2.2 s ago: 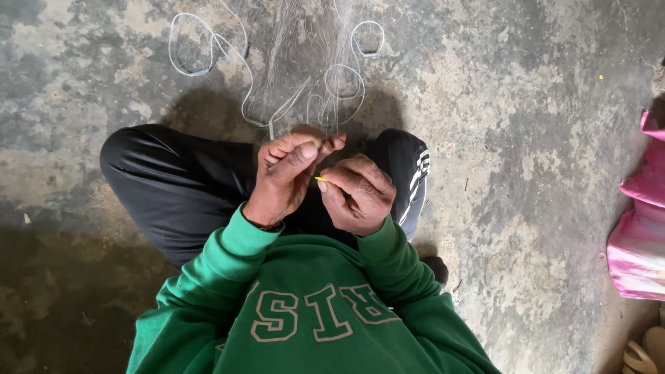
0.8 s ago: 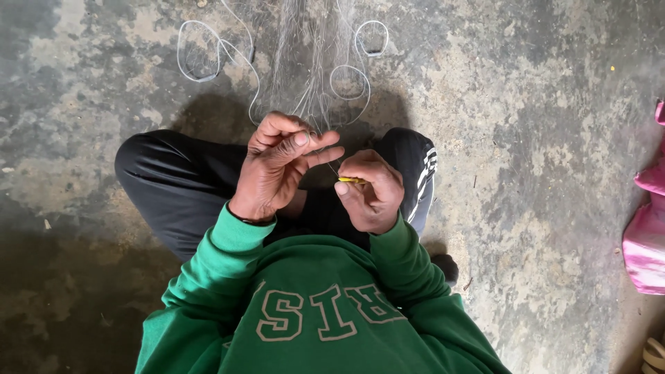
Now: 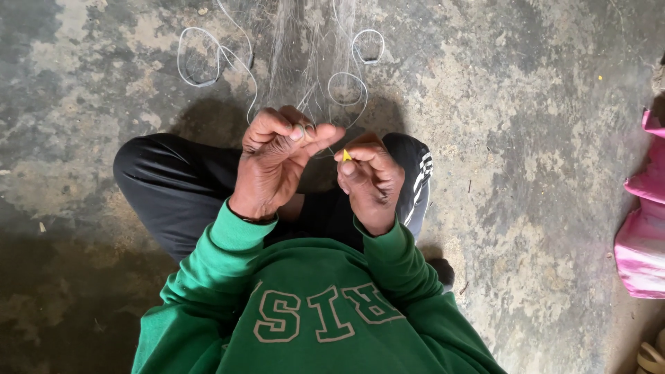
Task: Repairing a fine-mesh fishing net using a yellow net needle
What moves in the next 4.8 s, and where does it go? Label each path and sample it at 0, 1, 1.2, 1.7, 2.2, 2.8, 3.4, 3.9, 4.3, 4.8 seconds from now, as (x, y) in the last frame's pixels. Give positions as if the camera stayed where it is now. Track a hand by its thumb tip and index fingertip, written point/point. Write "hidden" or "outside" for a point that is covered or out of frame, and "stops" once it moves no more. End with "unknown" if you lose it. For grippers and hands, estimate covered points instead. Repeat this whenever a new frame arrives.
yellow net needle: (346, 157) (352, 175) (355, 189) (402, 230) (334, 314) (240, 366) (326, 157) (338, 181) stops
fine-mesh fishing net with white cord: (310, 62) (308, 65) (304, 65) (293, 65) (308, 64) (310, 64) (300, 72) (305, 58) (309, 55) (313, 54)
left hand: (297, 133)/(288, 135) (293, 132)/(282, 137) (294, 135)/(283, 140) (295, 136)/(285, 143) (287, 146)/(278, 152) (305, 168)/(292, 142) (300, 162)/(304, 151) (338, 140)/(335, 134) (330, 113)/(328, 107) (303, 122)/(296, 116)
right hand: (347, 163)/(341, 158) (347, 179)/(350, 148) (349, 195)/(343, 175) (395, 237)/(383, 228) (329, 309)/(322, 299) (245, 370)/(227, 361) (323, 156)/(324, 136) (335, 180)/(335, 174) (328, 182)/(327, 179) (337, 181)/(333, 179)

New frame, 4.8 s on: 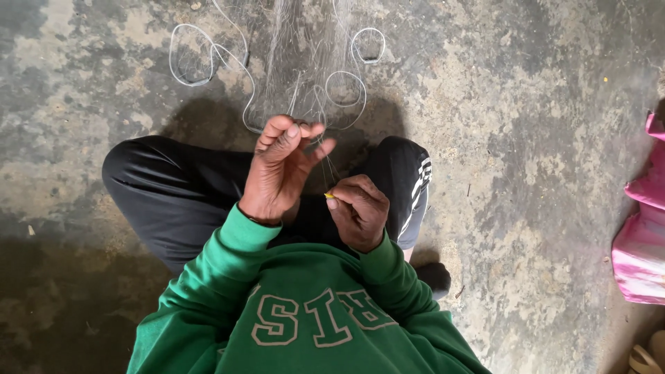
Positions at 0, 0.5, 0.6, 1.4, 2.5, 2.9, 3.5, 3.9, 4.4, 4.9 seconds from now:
yellow net needle: (329, 195) (323, 194) (327, 187) (401, 312) (449, 171) (405, 193) (343, 306) (231, 333) (186, 327) (176, 311)
fine-mesh fishing net with white cord: (309, 62) (301, 64) (300, 66) (293, 63) (268, 76) (231, 73) (248, 73) (192, 47) (179, 26) (204, 32)
left hand: (297, 132)/(290, 126) (266, 139)/(264, 133) (274, 144)/(268, 141) (270, 144)/(261, 149) (230, 155)/(240, 147) (182, 167)/(201, 145) (232, 190)/(226, 170) (175, 188)/(147, 167) (150, 178)/(116, 164) (184, 168)/(182, 157)
right hand: (331, 196)/(328, 193) (324, 194)/(324, 194) (329, 188)/(328, 188) (370, 296)/(384, 296) (408, 150)/(413, 154) (372, 185)/(372, 185) (319, 336)/(297, 299) outside/(194, 321) (166, 365)/(132, 331) (155, 343)/(129, 305)

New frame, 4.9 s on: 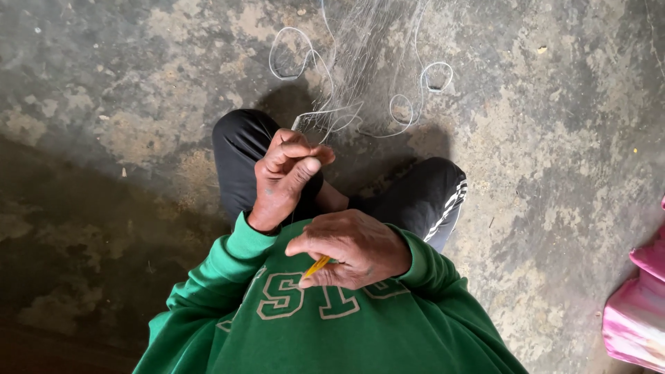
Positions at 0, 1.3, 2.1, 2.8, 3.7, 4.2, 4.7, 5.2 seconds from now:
yellow net needle: (317, 266) (374, 169) (369, 159) (418, 207) (375, 249) (366, 234) (370, 178) (381, 184)
fine-mesh fishing net with white cord: (365, 68) (390, 87) (390, 79) (398, 82) (398, 87) (390, 89) (388, 96) (390, 97)
left hand: (315, 161)/(315, 152) (338, 153)/(344, 166) (350, 146)/(355, 157) (358, 144)/(353, 140) (349, 152)/(353, 144) (352, 174)/(342, 159) (357, 179)/(351, 167) (357, 184)/(353, 167)
right hand: (302, 284)/(284, 254) (377, 162)/(376, 171) (374, 155)/(371, 150) (409, 214)/(406, 200) (369, 250)/(352, 239) (367, 243)/(356, 228) (372, 174)/(373, 177) (376, 186)/(379, 179)

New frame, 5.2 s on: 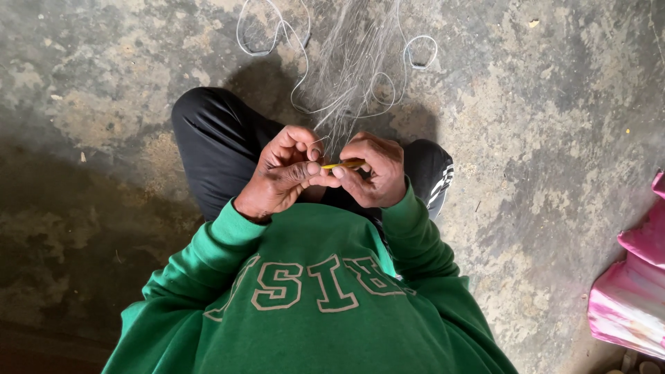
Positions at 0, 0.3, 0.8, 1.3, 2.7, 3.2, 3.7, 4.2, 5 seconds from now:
yellow net needle: (341, 165) (336, 170) (404, 139) hidden (360, 189) (302, 306) (326, 326) (341, 162) (315, 164)
left hand: (318, 166)/(314, 147) (326, 165)/(323, 149) (323, 152)/(322, 141) (313, 153)/(319, 140) (287, 137)/(295, 103) (340, 164)/(322, 118) (334, 161)/(317, 120) (305, 156)/(294, 114) (319, 165)/(315, 126)
right hand: (336, 166)/(340, 159) (325, 173)/(326, 149) (411, 135)/(404, 130) unknown

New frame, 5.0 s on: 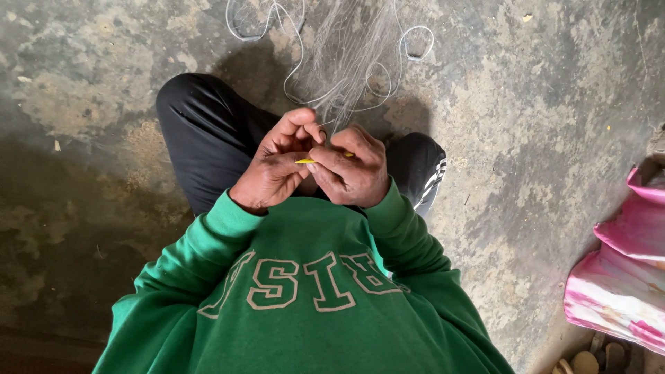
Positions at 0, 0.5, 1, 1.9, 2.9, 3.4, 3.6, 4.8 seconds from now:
yellow net needle: (312, 161) (372, 184) (328, 191) (313, 217) (312, 253) (310, 255) (307, 255) (338, 124)
left hand: (314, 161)/(311, 121) (311, 136)/(303, 100) (312, 142)/(304, 102) (278, 132)/(269, 84) (296, 142)/(284, 101) (297, 148)/(287, 112) (303, 152)/(293, 119) (304, 143)/(291, 144)
right hand: (316, 160)/(310, 154) (367, 206)/(360, 196) (316, 196)/(313, 179) (307, 222)/(296, 207) (299, 258)/(282, 234) (297, 261)/(279, 232) (291, 263)/(273, 234) (348, 127)/(341, 119)

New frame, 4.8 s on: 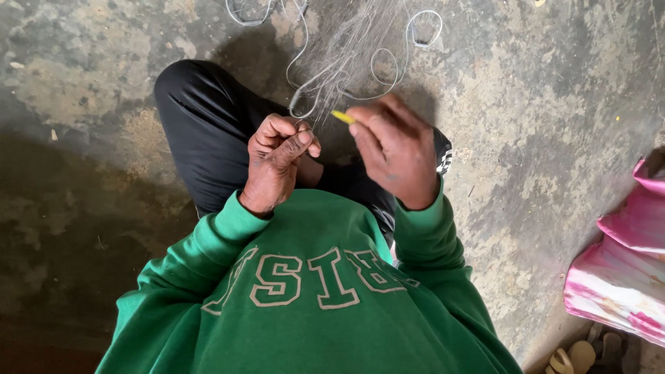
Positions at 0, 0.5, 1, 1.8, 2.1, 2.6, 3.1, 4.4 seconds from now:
yellow net needle: (344, 117) (329, 130) (332, 132) (314, 139) (321, 167) (282, 243) (307, 200) (341, 246)
fine-mesh fishing net with white cord: (346, 56) (350, 58) (351, 58) (355, 59) (353, 57) (345, 49) (330, 50) (351, 53)
left hand: (308, 136)/(295, 137) (311, 135)/(294, 141) (312, 135)/(293, 145) (318, 147)/(303, 150) (320, 138)/(308, 145) (299, 115)/(288, 120) (265, 125)/(255, 121) (300, 115)/(291, 110)
right hand: (354, 120)/(347, 111) (337, 130)/(335, 128) (340, 131)/(338, 130) (317, 146)/(313, 128) (316, 171)/(312, 173) (287, 240)/(289, 256) (312, 194)/(304, 206) (356, 250)/(336, 250)

